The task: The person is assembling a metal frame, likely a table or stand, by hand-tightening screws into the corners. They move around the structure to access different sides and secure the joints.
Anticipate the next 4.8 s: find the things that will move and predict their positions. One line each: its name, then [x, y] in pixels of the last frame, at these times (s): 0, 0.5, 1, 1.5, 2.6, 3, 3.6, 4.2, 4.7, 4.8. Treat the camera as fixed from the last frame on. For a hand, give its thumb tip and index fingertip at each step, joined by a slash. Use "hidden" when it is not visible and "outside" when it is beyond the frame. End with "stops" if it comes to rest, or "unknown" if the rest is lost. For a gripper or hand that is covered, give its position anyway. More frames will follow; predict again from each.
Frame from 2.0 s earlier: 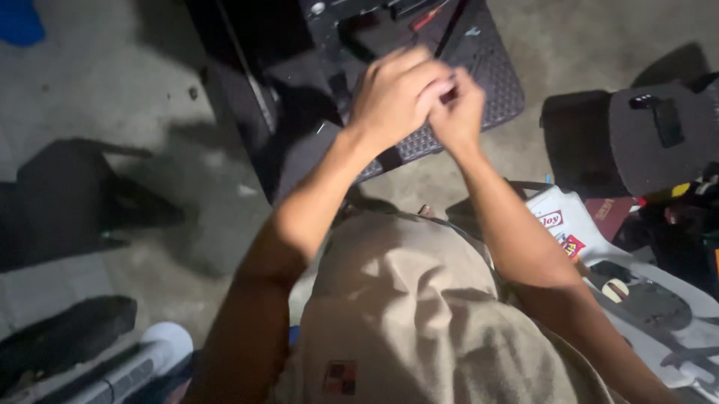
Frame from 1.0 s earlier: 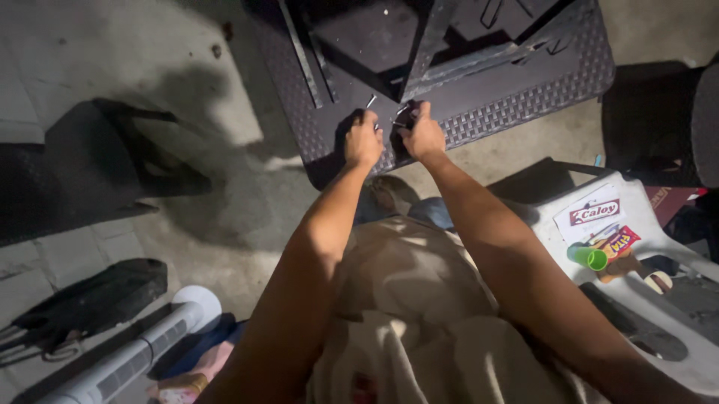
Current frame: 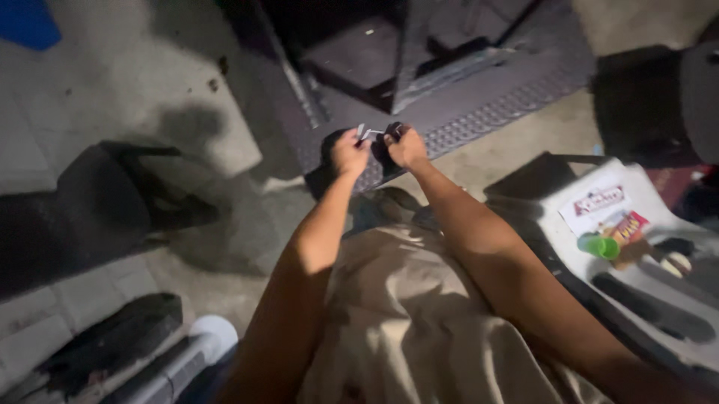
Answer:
metal hex key: [398, 130] [459, 123] [542, 92] hidden hidden hidden hidden hidden hidden hidden
left hand: [370, 139]/[358, 128] [420, 150]/[410, 155] [530, 108]/[525, 112] [576, 31]/[561, 36] outside outside outside outside outside outside
right hand: [385, 135]/[398, 130] [453, 122]/[452, 128] [544, 96]/[534, 100] [568, 23]/[557, 30] outside outside outside outside outside outside

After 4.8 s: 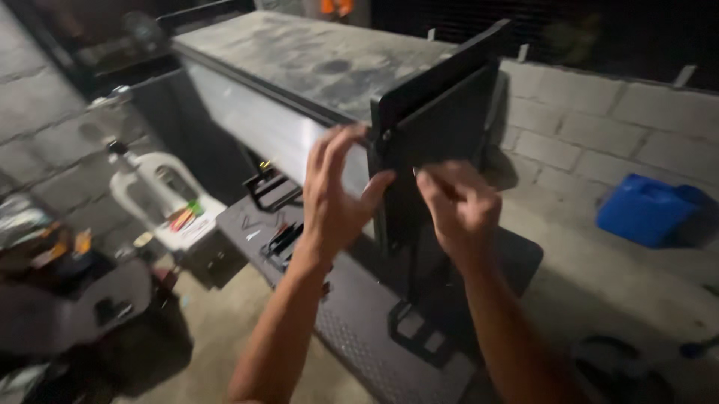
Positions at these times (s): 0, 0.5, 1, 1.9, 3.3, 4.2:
small silver screw: [416, 171] [420, 146] [427, 143] [432, 143] [436, 136] hidden
metal hex key: hidden hidden hidden hidden [458, 129] [446, 151]
left hand: [387, 176]/[358, 134] [424, 163]/[417, 90] [437, 166]/[431, 87] [429, 171]/[437, 91] [435, 176]/[444, 92] [447, 174]/[451, 100]
right hand: [427, 176]/[427, 174] [428, 149]/[428, 144] [440, 143]/[438, 149] [438, 147]/[439, 155] [457, 137]/[462, 127] [433, 168]/[436, 158]

